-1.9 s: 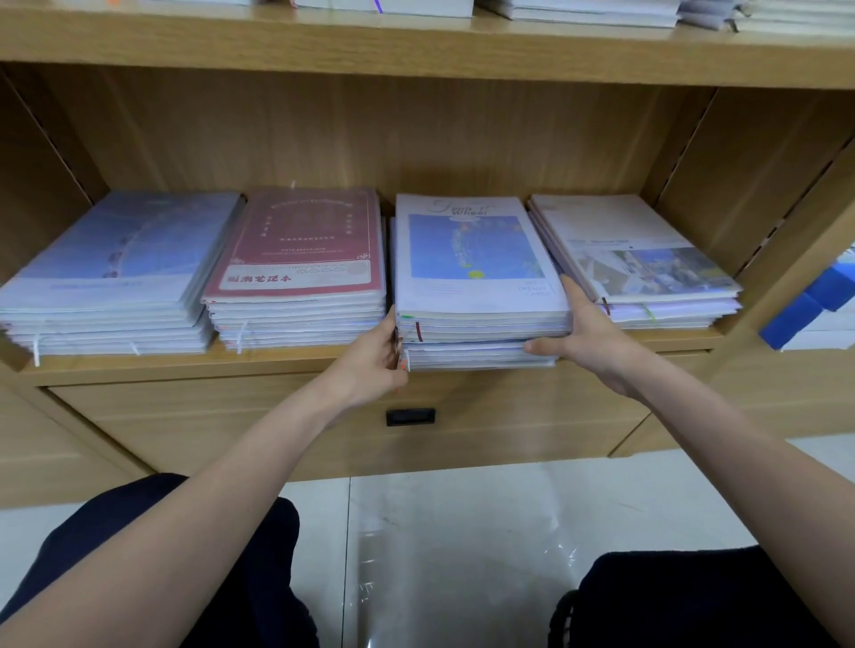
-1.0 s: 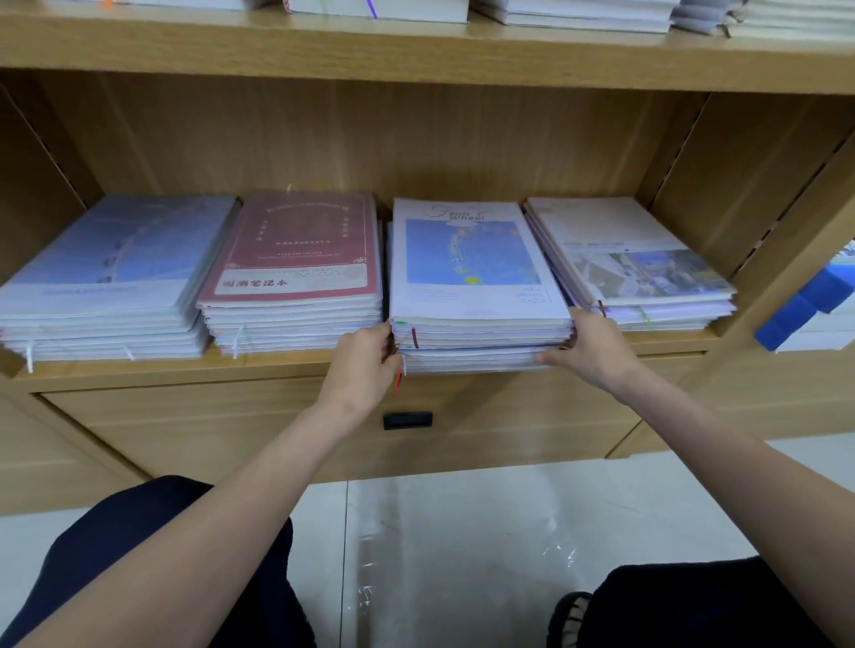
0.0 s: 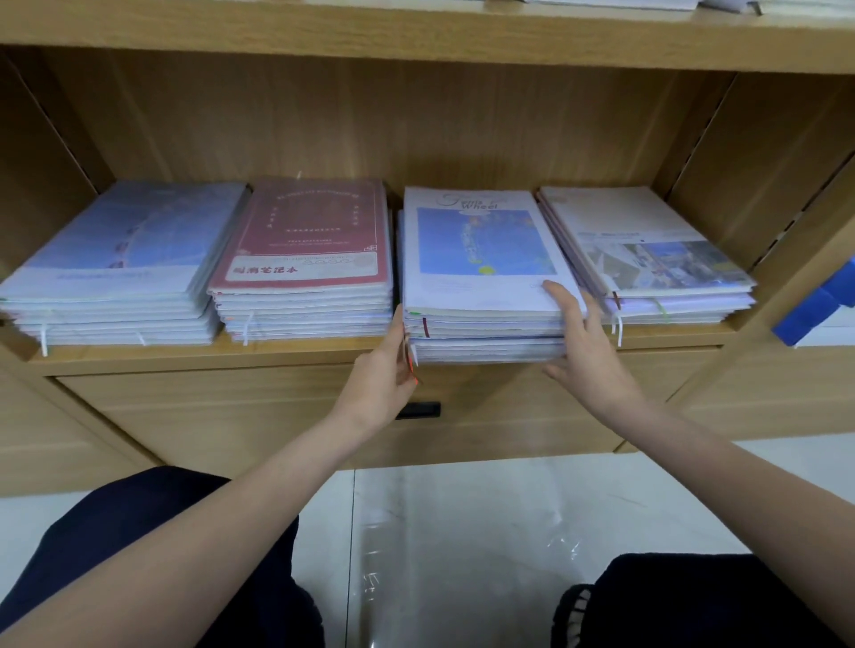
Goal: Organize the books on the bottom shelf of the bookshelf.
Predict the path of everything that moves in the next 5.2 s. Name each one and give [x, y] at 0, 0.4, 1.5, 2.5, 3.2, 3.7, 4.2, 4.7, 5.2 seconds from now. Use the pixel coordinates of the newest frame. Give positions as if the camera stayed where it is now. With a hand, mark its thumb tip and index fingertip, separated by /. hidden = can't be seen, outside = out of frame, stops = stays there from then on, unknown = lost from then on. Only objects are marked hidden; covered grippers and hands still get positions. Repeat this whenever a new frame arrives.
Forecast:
stack of white notebooks with blue picture cover: [486, 269] [483, 266] [481, 258] [482, 247] stops
left hand: [409, 378]/[404, 306] [409, 362]/[409, 308] [414, 352]/[444, 277] [391, 336]/[396, 285] [409, 315]/[407, 290] [407, 333]/[401, 286] [403, 330]/[398, 286] [397, 321]/[401, 291] [397, 342]/[399, 300]
right hand: [543, 365]/[541, 284] [546, 354]/[538, 273] [527, 359]/[514, 272] [522, 309]/[552, 225] [533, 314]/[553, 246] [536, 328]/[554, 244] [539, 327]/[549, 240] [541, 318]/[548, 231] [533, 343]/[545, 293]

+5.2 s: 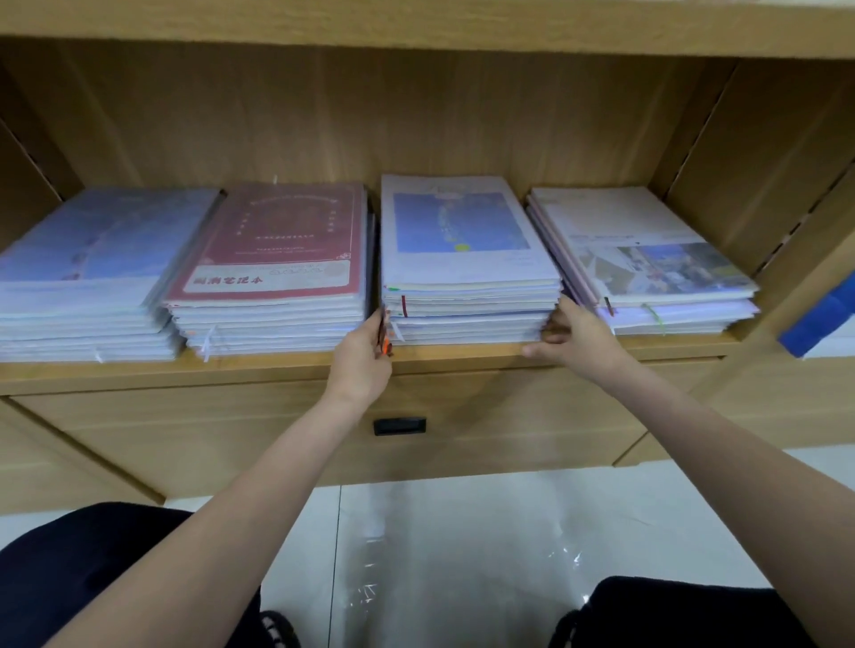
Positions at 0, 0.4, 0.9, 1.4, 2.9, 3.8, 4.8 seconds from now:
left hand: [376, 357]/[378, 311] [373, 364]/[375, 310] [380, 364]/[381, 317] [404, 356]/[384, 291] [412, 344]/[376, 268] [388, 288]/[397, 260] [394, 332]/[373, 281]
right hand: [520, 357]/[534, 303] [518, 343]/[532, 306] [514, 342]/[534, 295] [503, 335]/[525, 276] [526, 249]/[540, 246] [511, 289]/[517, 243] [508, 324]/[542, 246]

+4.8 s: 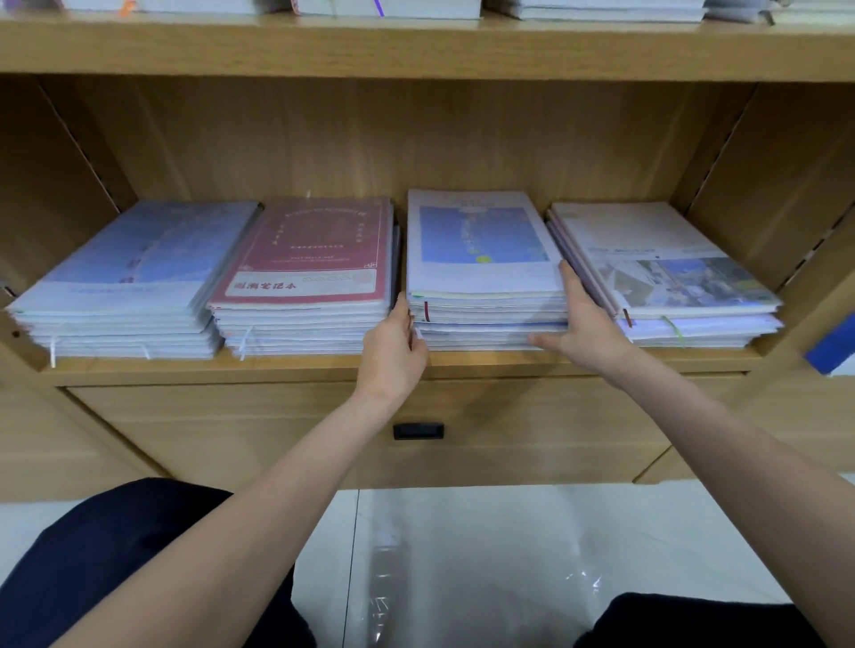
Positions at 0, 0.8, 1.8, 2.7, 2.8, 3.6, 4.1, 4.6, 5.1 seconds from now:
stack of cream notebooks with street photo cover: [660, 273] [660, 273] [660, 273] [662, 270] [661, 271] [659, 271] [668, 275] [660, 277] [675, 294]
left hand: [416, 337]/[398, 288] [423, 349]/[402, 282] [498, 309]/[504, 256] [629, 321]/[599, 281] [628, 336]/[588, 292] [611, 338]/[586, 275] [611, 341]/[579, 283] [622, 349]/[580, 293] [630, 352]/[599, 300]
right hand: [526, 332]/[561, 257] [550, 312]/[559, 260] [667, 296]/[697, 237] [677, 326]/[672, 269] [673, 336]/[667, 268] [662, 335]/[656, 257] [712, 350]/[760, 294] [703, 344]/[734, 298] [741, 364]/[766, 309]

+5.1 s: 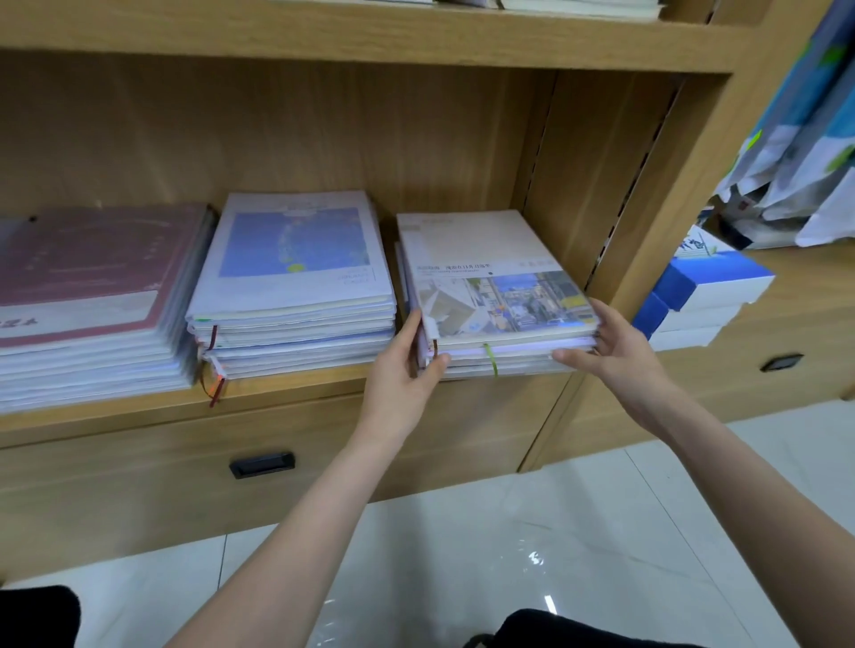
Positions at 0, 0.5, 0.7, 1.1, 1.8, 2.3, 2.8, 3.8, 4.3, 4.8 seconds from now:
left hand: [446, 356]/[417, 304] [441, 358]/[417, 304] [435, 361]/[409, 304] [426, 359]/[416, 309] [419, 375]/[413, 333] [424, 361]/[420, 328] [420, 371]/[413, 333] [419, 350]/[412, 313] [433, 374]/[419, 323] [428, 375]/[414, 331]

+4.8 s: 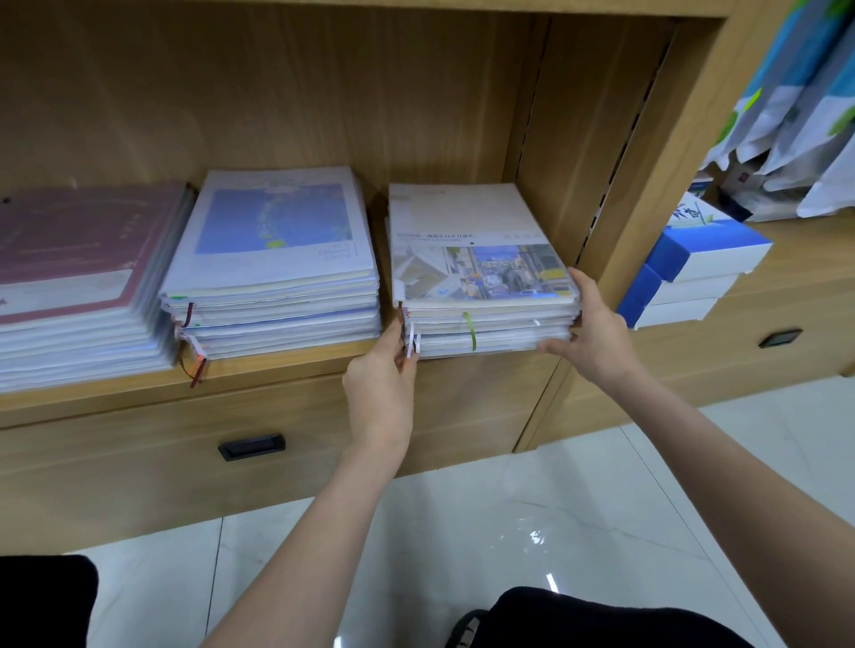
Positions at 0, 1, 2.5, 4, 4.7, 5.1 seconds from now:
left hand: [414, 352]/[399, 307] [429, 345]/[399, 281] [411, 348]/[397, 292] [410, 342]/[405, 312] [407, 333]/[403, 308] [406, 342]/[403, 313]
right hand: [535, 345]/[561, 266] [542, 289]/[556, 264] [532, 332]/[570, 266] [557, 329]/[565, 271] [551, 319]/[561, 277] [540, 340]/[560, 298]

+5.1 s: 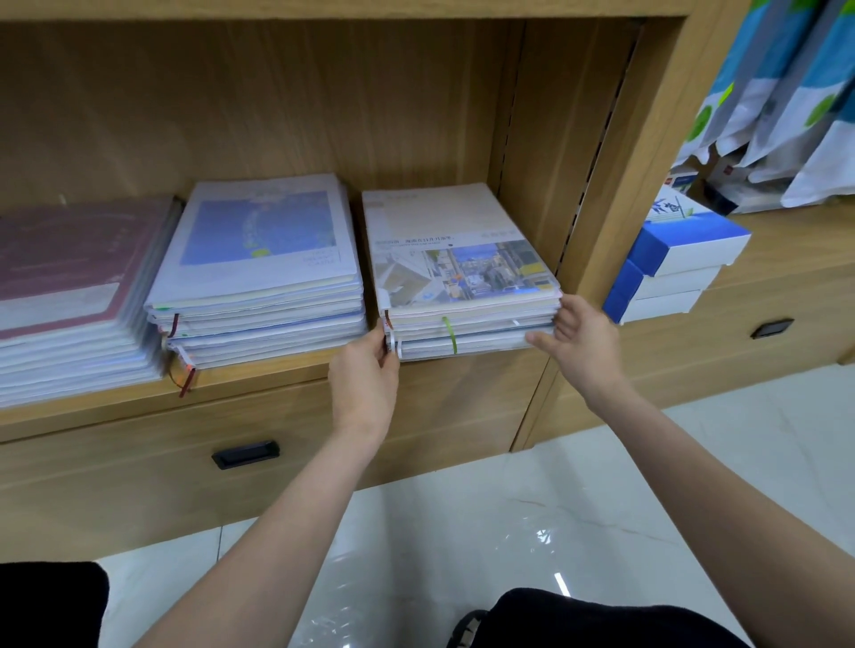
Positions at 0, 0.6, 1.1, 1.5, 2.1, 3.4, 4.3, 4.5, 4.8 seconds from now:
stack of cream notebooks with street photo cover: [456, 269] [460, 269] [458, 268] [459, 267] [460, 252] [455, 246] [458, 247] stops
left hand: [393, 344]/[390, 316] [406, 353]/[392, 313] [427, 335]/[382, 276] [414, 356]/[381, 292] [426, 329]/[394, 274] [403, 286]/[392, 257] [414, 346]/[400, 290] stops
right hand: [525, 338]/[544, 296] [526, 334]/[552, 293] [524, 286]/[541, 258] [522, 286]/[548, 259] [535, 255]/[535, 257] [536, 257]/[547, 241] [540, 275]/[542, 250] stops

